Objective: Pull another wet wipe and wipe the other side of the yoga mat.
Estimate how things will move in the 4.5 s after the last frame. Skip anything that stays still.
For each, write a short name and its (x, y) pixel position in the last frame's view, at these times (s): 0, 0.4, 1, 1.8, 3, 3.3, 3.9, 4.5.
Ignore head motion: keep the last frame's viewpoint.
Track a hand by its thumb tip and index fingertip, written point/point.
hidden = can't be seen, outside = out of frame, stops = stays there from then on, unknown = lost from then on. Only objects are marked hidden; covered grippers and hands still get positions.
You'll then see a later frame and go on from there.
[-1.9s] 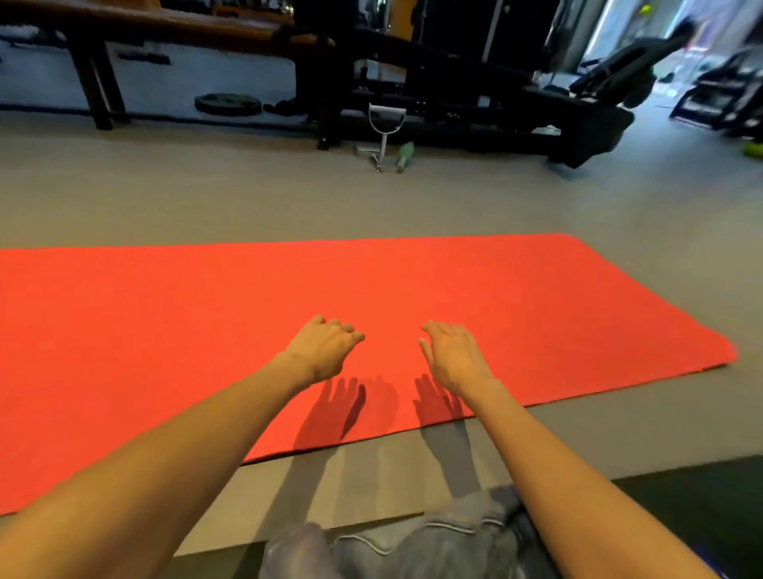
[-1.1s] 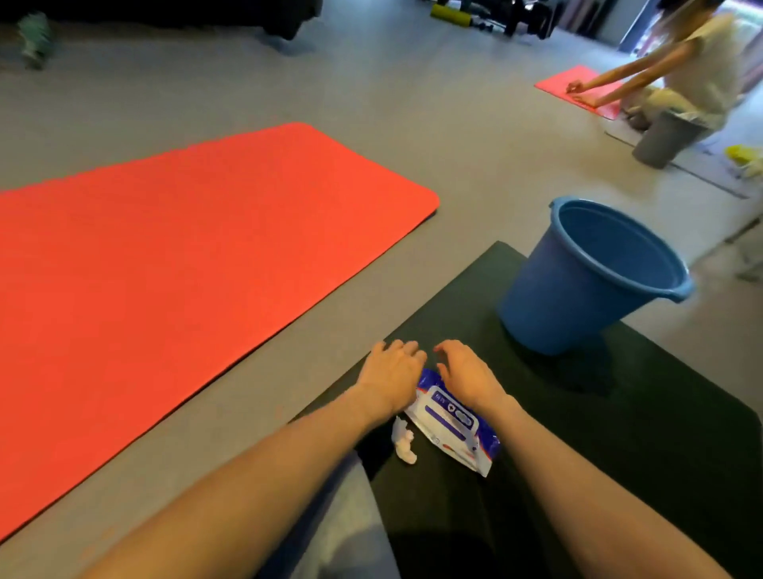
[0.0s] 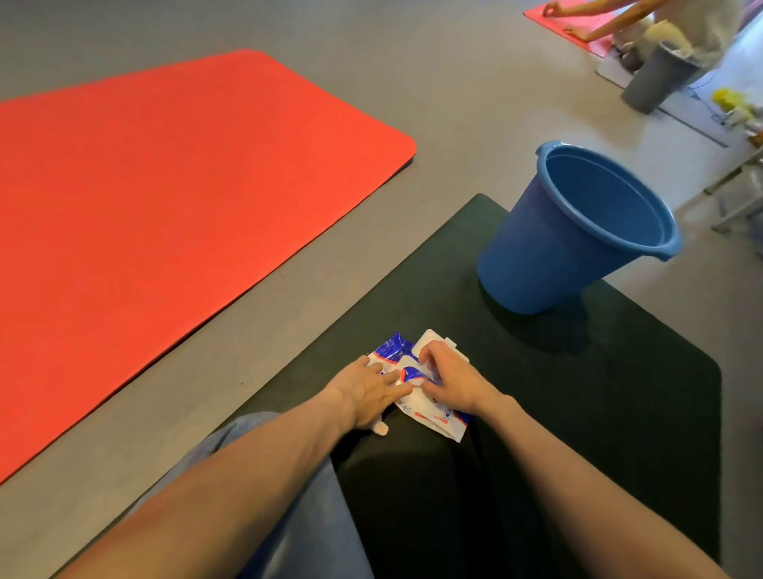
red yoga mat: (125, 215) (125, 215) (125, 215) (125, 215) (125, 215) (125, 215) (125, 215) outside
blue and white wet wipe pack: (417, 387) (420, 389) (413, 387) (422, 386) (408, 391) (406, 400) (376, 395) hidden
white wet wipe: hidden hidden hidden (465, 342) (415, 339) (402, 338) (3, 335) outside
left hand: (387, 416)/(413, 381) (376, 409)/(418, 384) (381, 406)/(411, 386) (382, 422)/(419, 376) (366, 403)/(388, 380) (337, 351)/(354, 331) outside outside
right hand: (418, 382)/(418, 362) (414, 371)/(420, 373) (420, 367)/(422, 381) (479, 335)/(477, 333) (399, 395)/(402, 381) (400, 343)/(401, 337) outside/(9, 346) outside

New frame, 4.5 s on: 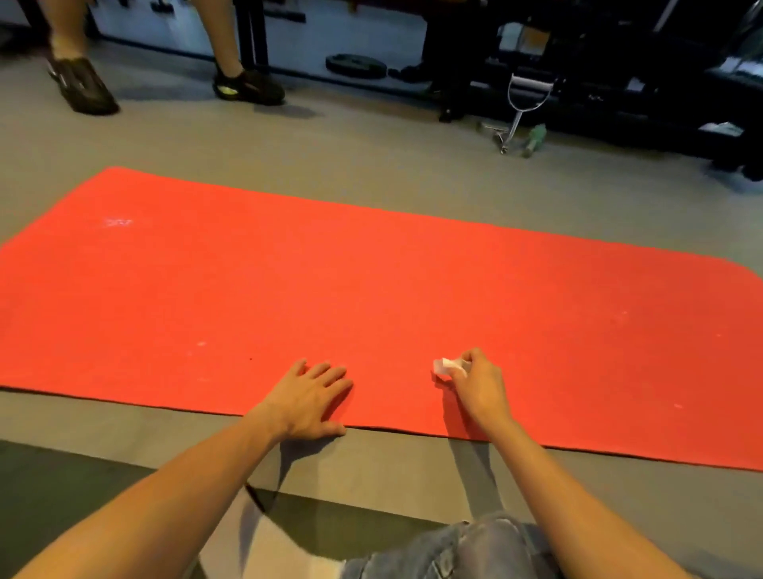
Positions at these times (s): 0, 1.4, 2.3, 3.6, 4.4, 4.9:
red yoga mat: (364, 310) (457, 311) (486, 321) (433, 358) stops
white wet wipe: (448, 368) (554, 380) (527, 379) (367, 296) (299, 298) (254, 289)
left hand: (347, 425)/(353, 373) (431, 396)/(436, 392) (365, 407)/(362, 385) (268, 324)/(264, 303) (236, 326)/(219, 320) (209, 319)/(215, 306)
right hand: (452, 368)/(459, 366) (560, 425)/(558, 406) (549, 437)/(526, 411) (358, 288)/(362, 292) (295, 288)/(294, 292) (261, 293)/(260, 294)

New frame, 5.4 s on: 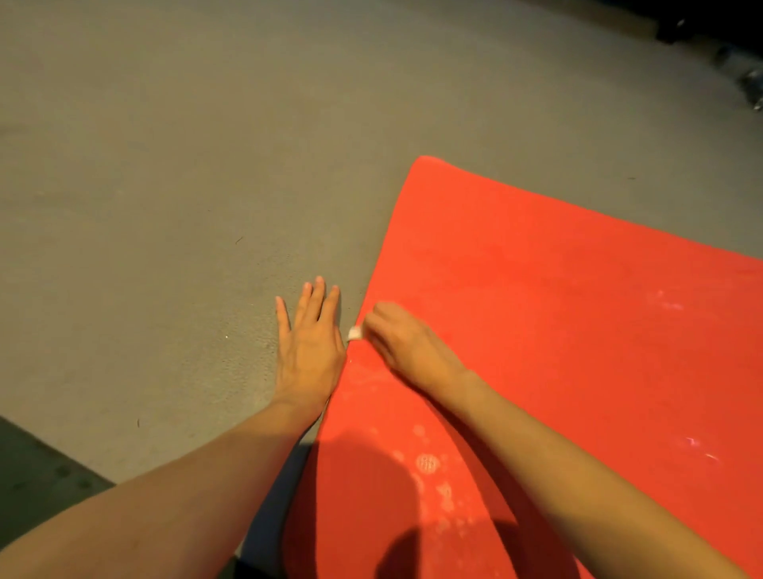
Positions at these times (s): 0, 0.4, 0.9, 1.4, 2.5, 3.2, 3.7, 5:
white wet wipe: (355, 333) (348, 356) (334, 407) (327, 440) outside (391, 372) (378, 466) outside
left hand: (328, 323)/(328, 293) (329, 322)/(333, 293) (331, 311)/(335, 290) stops
right hand: (368, 329)/(374, 338) (351, 365)/(362, 371) (348, 408)/(360, 417) (345, 438)/(350, 445) outside (402, 372)/(410, 379) (390, 474)/(402, 482) (408, 556)/outside

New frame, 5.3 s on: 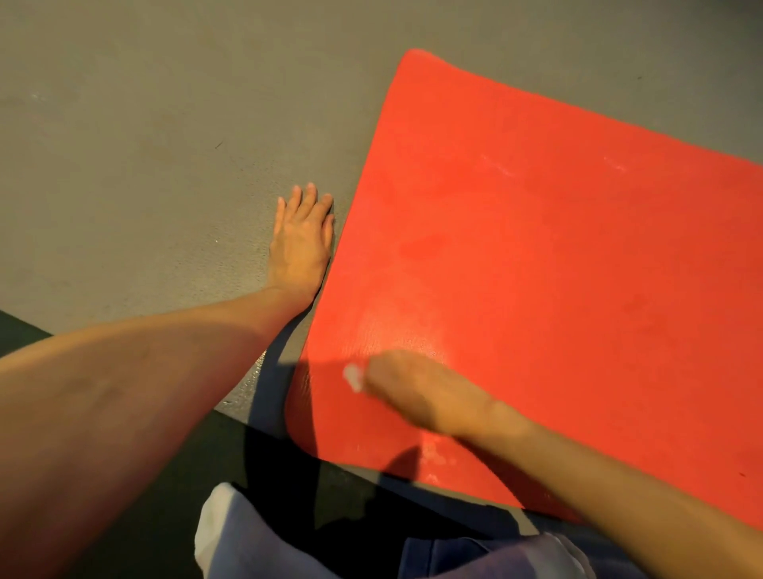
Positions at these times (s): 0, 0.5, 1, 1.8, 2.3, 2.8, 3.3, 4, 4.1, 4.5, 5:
white wet wipe: (354, 377) (346, 392) (390, 367) (412, 468) (394, 278) (404, 234) (378, 195) (369, 158) (370, 157) (428, 100) (383, 98)
left hand: (325, 214)/(325, 196) (325, 213)/(326, 198) (325, 213)/(326, 196) (325, 214)/(326, 203) (326, 207)/(327, 193) (346, 223)/(333, 192) (343, 217)/(333, 192) (342, 204)/(327, 204) (349, 176)/(334, 173) (355, 170)/(347, 137) (353, 168)/(347, 138)
right hand: (358, 374)/(381, 396) (361, 381)/(359, 386) (397, 367)/(410, 376) (418, 465)/(422, 467) (398, 286)/(408, 297) (408, 242)/(412, 249) (381, 200)/(389, 210) (376, 158)/(384, 171) (376, 157)/(383, 169) (435, 97)/(441, 106) (389, 103)/(391, 111)

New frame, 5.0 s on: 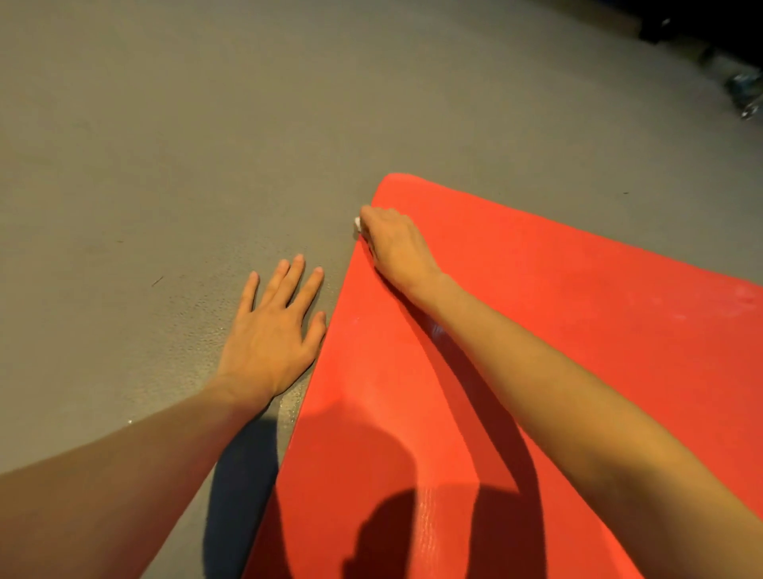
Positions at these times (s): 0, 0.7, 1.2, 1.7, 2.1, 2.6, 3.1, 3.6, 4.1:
white wet wipe: (358, 223) (447, 183) (367, 192) (468, 211) (464, 228) (352, 292) (348, 345) (454, 306) (383, 294)
left hand: (320, 311)/(315, 269) (314, 312)/(313, 270) (314, 312)/(313, 271) (313, 308)/(312, 268) (311, 309)/(312, 267) (307, 306)/(312, 267) (315, 304)/(315, 267) (342, 288)/(326, 262) (347, 281)/(331, 248)
right hand: (364, 229)/(367, 236) (460, 180)/(462, 181) (378, 190)/(380, 191) (476, 211)/(480, 217) (471, 228)/(476, 235) (367, 299)/(374, 302) (357, 348)/(372, 355) (465, 312)/(471, 324) (389, 300)/(400, 307)

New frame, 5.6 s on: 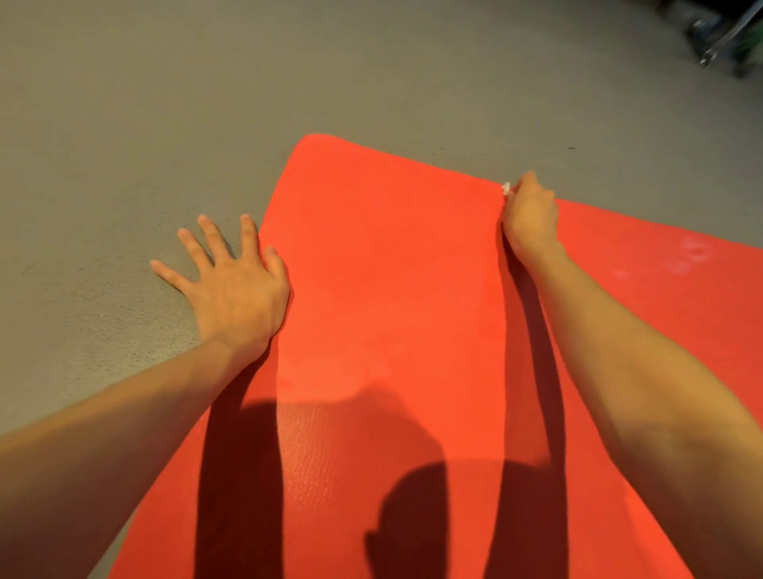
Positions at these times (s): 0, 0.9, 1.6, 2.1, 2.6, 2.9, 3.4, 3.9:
white wet wipe: (507, 189) (522, 194) hidden hidden hidden hidden hidden (505, 274)
right hand: (513, 187)/(520, 193) (516, 186)/(528, 201) (522, 196)/(535, 199) (519, 218)/(526, 236) (522, 225)/(532, 240) (509, 237)/(518, 253) (485, 250)/(490, 251) (512, 273)/(522, 280)

